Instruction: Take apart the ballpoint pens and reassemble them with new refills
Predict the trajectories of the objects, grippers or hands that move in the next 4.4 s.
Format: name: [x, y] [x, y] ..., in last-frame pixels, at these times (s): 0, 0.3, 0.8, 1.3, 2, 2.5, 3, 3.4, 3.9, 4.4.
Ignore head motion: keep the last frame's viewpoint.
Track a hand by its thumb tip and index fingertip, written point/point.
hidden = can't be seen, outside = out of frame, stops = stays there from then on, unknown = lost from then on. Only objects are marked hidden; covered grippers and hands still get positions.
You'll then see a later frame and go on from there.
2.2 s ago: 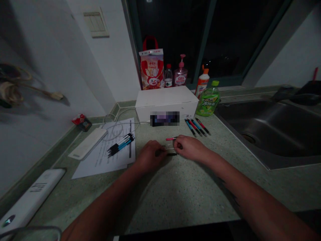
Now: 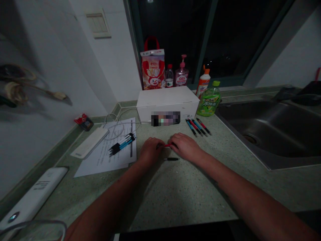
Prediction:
red pen barrel: [169, 145] [170, 144] [177, 135] [176, 138] [177, 138] [172, 142] [177, 136] [176, 136] [174, 138] [170, 144]
white pen refill: [170, 151] [170, 151] [171, 150] [166, 141] [165, 139] [164, 142] [169, 133] [168, 133] [167, 136] hidden
black pen grip section: [172, 159] [172, 159] [172, 159] [172, 159] [172, 159] [172, 159] [173, 158] [164, 144] [154, 137] [159, 144]
left hand: [162, 146]/[164, 146] [161, 145]/[164, 141] [160, 146]/[161, 148] [155, 142]/[157, 144] [153, 140]/[155, 142] [157, 143]/[159, 145] [171, 160]/[170, 156] [163, 147]/[164, 146] [153, 138]/[154, 137] [160, 143]/[163, 144]
right hand: [170, 145]/[171, 145] [171, 144]/[171, 144] [177, 138]/[172, 133] [177, 138]/[174, 137] [176, 139]/[173, 138] [174, 143]/[168, 142] [180, 138]/[171, 133] [181, 138]/[172, 133] [178, 139]/[170, 136] [171, 146]/[165, 144]

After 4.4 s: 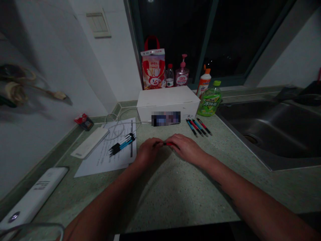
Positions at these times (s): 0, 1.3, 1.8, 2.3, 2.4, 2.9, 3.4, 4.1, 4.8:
red pen barrel: [171, 144] [171, 142] [171, 142] [173, 141] [172, 139] [175, 138] [176, 139] [186, 126] [201, 125]
black pen grip section: [160, 144] [159, 143] [159, 142] [159, 142] [159, 140] [170, 149] [170, 149] [189, 140] [202, 135]
left hand: [161, 143]/[163, 144] [161, 142]/[161, 141] [160, 142]/[160, 141] [159, 141]/[159, 141] [158, 139]/[157, 140] [169, 154]/[168, 153] [169, 153]/[167, 153] [165, 149]/[166, 145] [135, 139]/[136, 138]
right hand: [171, 146]/[166, 144] [171, 143]/[167, 143] [171, 143]/[167, 142] [172, 141]/[169, 141] [172, 139]/[171, 138] [175, 130]/[173, 124] [175, 131]/[172, 126] [183, 127]/[181, 121] [203, 126]/[203, 122]

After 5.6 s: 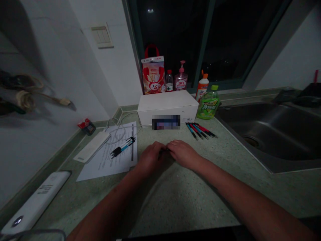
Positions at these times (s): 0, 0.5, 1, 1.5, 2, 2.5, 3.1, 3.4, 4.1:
left hand: [162, 153]/[165, 150] [159, 147]/[163, 147] [159, 147]/[162, 147] [161, 148]/[163, 148] stops

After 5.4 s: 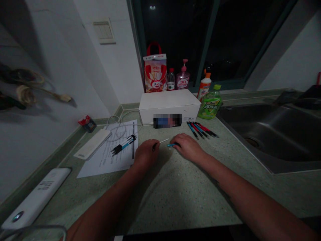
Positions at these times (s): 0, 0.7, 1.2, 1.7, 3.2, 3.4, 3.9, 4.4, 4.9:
white pen refill: [162, 141] [171, 143] [174, 148] [171, 153] stops
black pen grip section: [154, 147] [157, 148] [158, 148] [163, 147] [165, 144] [165, 144] [165, 144] [165, 147] [165, 147]
left hand: [158, 144]/[159, 144] [161, 147]/[162, 142] [161, 148]/[163, 148] [166, 149]/[169, 144] [162, 144]/[163, 144] [163, 144]/[163, 145] [163, 144]/[163, 144] [163, 147]/[166, 148] [164, 147]/[166, 148]
right hand: [174, 145]/[172, 144] [178, 142]/[178, 143] [183, 145]/[181, 145] [173, 151]/[170, 147] [171, 144]/[170, 144] [171, 143]/[171, 149] [171, 143]/[171, 147] [170, 144]/[171, 151] [170, 145]/[171, 148]

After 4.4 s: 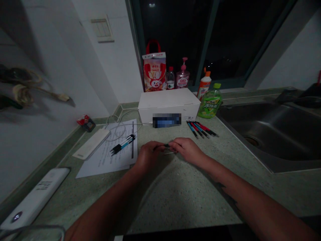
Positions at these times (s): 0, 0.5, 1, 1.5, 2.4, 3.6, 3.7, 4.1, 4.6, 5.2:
black pen grip section: [164, 146] [164, 146] [164, 146] [164, 145] [172, 155] [170, 147] [170, 147] [170, 145] stops
right hand: [169, 143]/[171, 150] [169, 144]/[170, 148] [170, 145]/[169, 145] [169, 145]/[166, 144] [172, 157]/[170, 156] [171, 149]/[170, 148] [170, 149]/[170, 148] [169, 147]/[169, 146] [169, 147]/[167, 145] [170, 147]/[169, 141]

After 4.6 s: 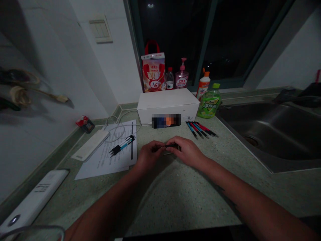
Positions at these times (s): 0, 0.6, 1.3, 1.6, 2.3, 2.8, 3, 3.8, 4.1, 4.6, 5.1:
white pen refill: [169, 153] [169, 153] [169, 153] [169, 153] [169, 153] [169, 152] [169, 151] [169, 151] [169, 152] [172, 152] [175, 154]
black pen grip section: [169, 145] [168, 144] [168, 145] [169, 145] [168, 148] [173, 160] stops
right hand: [168, 148]/[167, 146] [170, 148]/[168, 142] [169, 148]/[168, 143] [169, 148]/[168, 144] [171, 145]/[171, 147] [176, 152]/[175, 153] [176, 151]/[176, 152] [178, 150]/[177, 152] [174, 151]/[174, 152] [174, 146]/[173, 145] [179, 148]/[178, 148]

